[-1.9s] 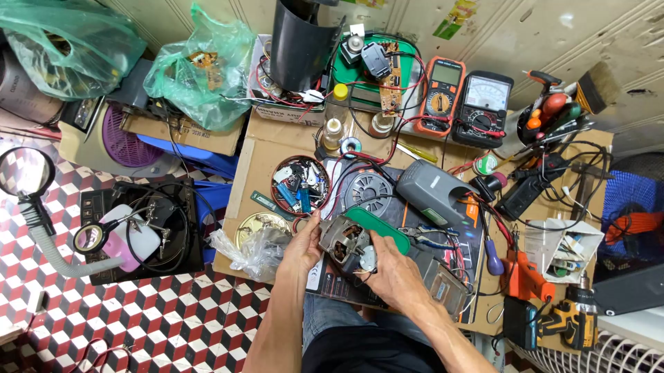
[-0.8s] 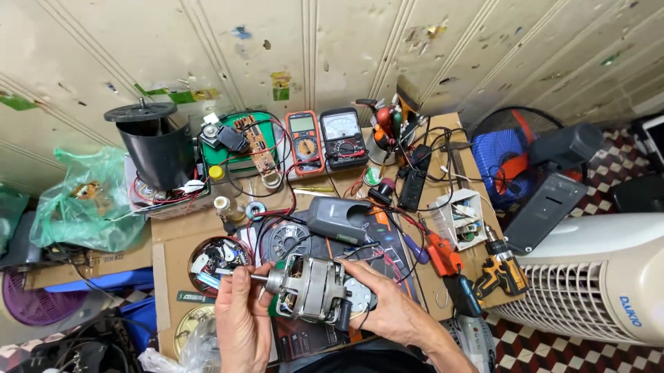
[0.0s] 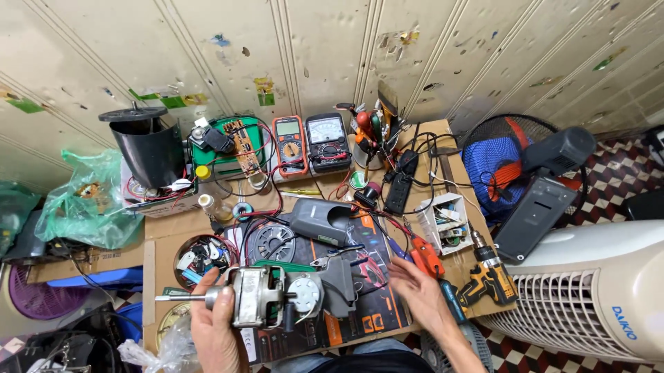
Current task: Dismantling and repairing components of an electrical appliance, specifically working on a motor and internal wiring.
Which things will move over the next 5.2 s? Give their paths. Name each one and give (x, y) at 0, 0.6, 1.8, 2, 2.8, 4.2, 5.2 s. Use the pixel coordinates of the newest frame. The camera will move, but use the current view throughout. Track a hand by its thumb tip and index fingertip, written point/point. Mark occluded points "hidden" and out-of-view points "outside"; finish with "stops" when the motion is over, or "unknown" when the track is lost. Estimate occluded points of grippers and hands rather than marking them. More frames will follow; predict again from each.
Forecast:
fan motor with attached gray plastic mount: (257, 296) (253, 299) (258, 293) (260, 292) (255, 291) (262, 252) (252, 238)
blue-handled pliers: (351, 255) hidden (345, 313) (341, 314) (351, 293) (325, 293) (333, 252)
left hand: (227, 291)/(215, 271) (217, 298)/(209, 284) (232, 288)/(226, 272) (235, 286)/(228, 270) (232, 283)/(224, 271) (237, 232)/(241, 221) (183, 249)/(199, 225)
right hand: (391, 283)/(393, 261) (362, 262)/(355, 243) (350, 340)/(354, 301) (351, 343)/(351, 303) (352, 329)/(357, 287) (338, 317)/(330, 269) (329, 274)/(341, 232)

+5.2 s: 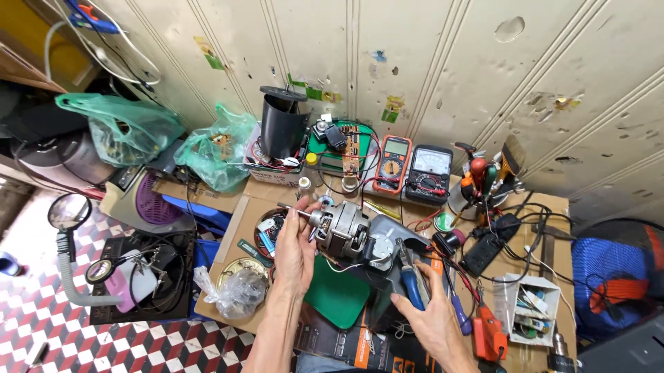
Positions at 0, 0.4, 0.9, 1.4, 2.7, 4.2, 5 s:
fan motor with attached gray plastic mount: (343, 230) (340, 245) (340, 261) (334, 265) (334, 261) (336, 260) (362, 263)
blue-handled pliers: (409, 278) (414, 276) (404, 283) (396, 286) (409, 311) (405, 303) (427, 280)
left hand: (290, 213)/(306, 199) (285, 222)/(299, 214) (283, 232)/(295, 232) (283, 230)/(288, 241) (283, 234)/(293, 236) (286, 227)/(288, 236) (302, 236)/(320, 223)
right hand: (396, 296)/(421, 264) (394, 297)/(413, 258) (388, 305)/(400, 265) (383, 307)/(397, 269) (406, 335)/(402, 282) (399, 324)/(411, 277) (423, 300)/(436, 260)

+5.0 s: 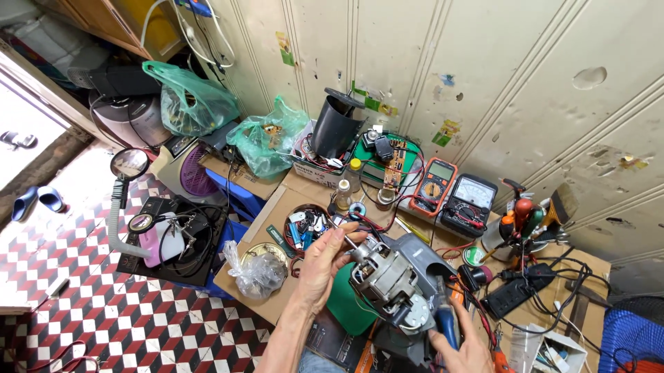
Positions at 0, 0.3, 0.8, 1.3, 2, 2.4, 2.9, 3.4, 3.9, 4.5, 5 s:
fan motor with attached gray plastic mount: (384, 277) (380, 272) (363, 250) (340, 237) (343, 238) (311, 214) (348, 255) (401, 316) (419, 337) outside (388, 336)
blue-handled pliers: (443, 313) (433, 322) (372, 337) (407, 307) (417, 240) (440, 273) (420, 276) (448, 313) (463, 336) (532, 362) (499, 334)
left hand: (338, 232)/(355, 226) (386, 277)/(343, 242) (392, 266)/(345, 227) (348, 247)/(334, 218) (341, 243)/(347, 216) (317, 226)/(314, 193) (358, 279)/(342, 227) (417, 348)/(414, 290) (400, 339)/(415, 331) outside/(422, 365) (399, 342)/(386, 327)
right hand: (435, 332)/(456, 296) (420, 336)/(444, 299) (361, 349)/(383, 303) (414, 330)/(412, 301) (408, 254)/(425, 239) (429, 287)/(441, 284) (402, 286)/(395, 296) (427, 306)/(415, 303) (444, 330)/(436, 326) (507, 372)/outside (480, 348)/(481, 342)

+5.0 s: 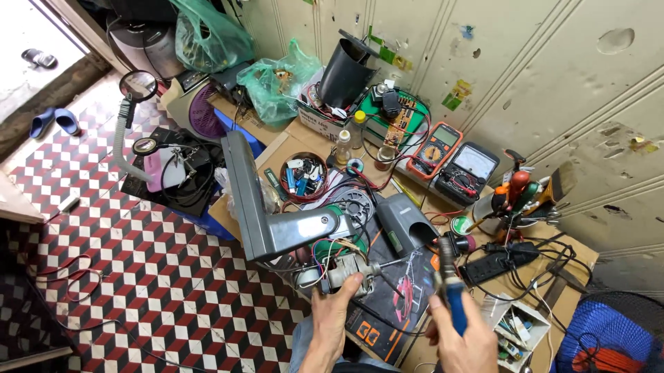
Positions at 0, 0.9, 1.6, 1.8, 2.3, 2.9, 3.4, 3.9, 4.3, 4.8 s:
fan motor with attached gray plastic mount: (350, 276) (349, 281) (353, 287) (353, 288) (340, 276) (342, 250) (346, 251) (342, 257) (348, 266) (357, 272)
blue-handled pliers: (451, 285) (397, 304) (397, 304) (397, 304) (397, 304) (468, 281) (428, 263) (421, 278) (418, 308) (418, 308)
left hand: (357, 280)/(351, 270) (354, 287)/(348, 268) (350, 288)/(358, 281) (350, 289)/(354, 278) (339, 275)/(349, 269) (332, 244)/(347, 244) (338, 245)/(352, 246) (333, 249)/(351, 251) (338, 265)/(350, 264) (350, 268)/(365, 271)
right hand: (434, 298)/(437, 295) (445, 277)/(424, 278) (415, 299)/(414, 296) (417, 293)/(428, 321) (402, 293)/(410, 296) (439, 291)/(443, 262) (421, 277)/(430, 253) (416, 285)/(427, 275) (443, 263)/(431, 256) (428, 272)/(432, 283)

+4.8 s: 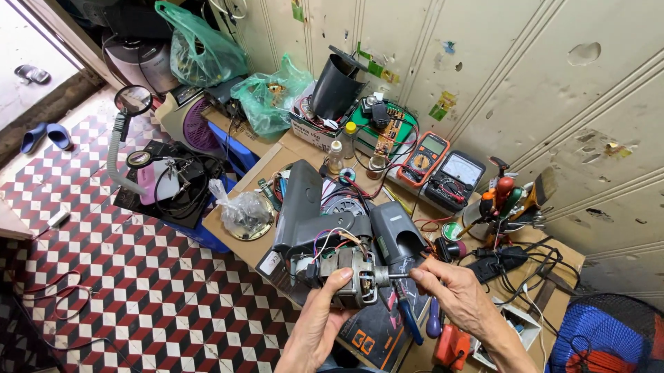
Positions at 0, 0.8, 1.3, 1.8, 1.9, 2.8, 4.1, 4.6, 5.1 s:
fan motor with attached gray plastic mount: (351, 277) (349, 279) (338, 279) (339, 268) (343, 264) (333, 266) (331, 275) (326, 282) (323, 286)
blue-handled pliers: (406, 311) (406, 311) (395, 299) (458, 262) (492, 244) (428, 240) (394, 309) stops
left hand: (343, 272)/(358, 275) (340, 273)/(354, 275) (340, 284)/(334, 265) (348, 286)/(331, 253) (353, 288)/(333, 252) (337, 279)/(323, 253) (325, 277)/(328, 269) (318, 286)/(324, 268) (312, 284)/(327, 275)
right hand: (417, 275)/(422, 286) (426, 270)/(414, 265) (393, 314)/(409, 288) (442, 294)/(452, 246) (466, 264)/(491, 232) (432, 273)/(427, 246) (394, 292)/(393, 286) (387, 295)/(391, 297) (378, 301)/(380, 289)

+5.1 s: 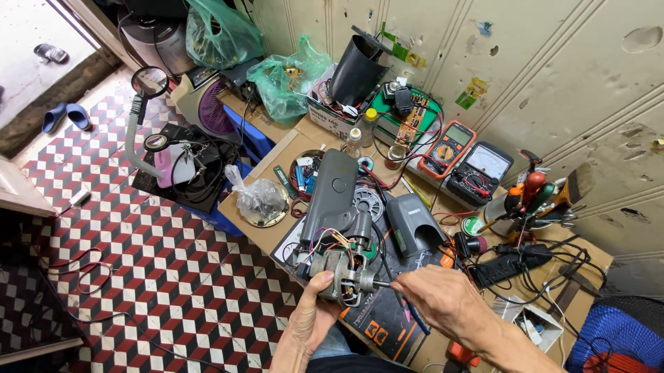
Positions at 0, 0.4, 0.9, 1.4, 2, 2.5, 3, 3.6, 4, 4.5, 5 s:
fan motor with attached gray plastic mount: (340, 277) (332, 277) (334, 279) (333, 277) (331, 296) (337, 294) (337, 294) (311, 248) (278, 228) (256, 227) (278, 224)
left hand: (329, 274)/(343, 265) (319, 274)/(338, 264) (322, 277)/(339, 269) (322, 279)/(338, 266) (304, 294)/(336, 275) (320, 300)/(338, 283) (322, 303)/(337, 277) (288, 248)/(325, 237) (260, 229)/(304, 227) (232, 245)/(242, 238) (312, 259)/(282, 197)
right hand: (397, 296)/(400, 284) (402, 291)/(406, 280) (401, 295)/(406, 294) (405, 266)/(415, 302) (388, 328)/(399, 317) (409, 309)/(415, 320) (409, 306)/(417, 339) (337, 242)/(349, 242) (272, 208)/(294, 222) (270, 217)/(293, 217) (267, 214)/(287, 215)

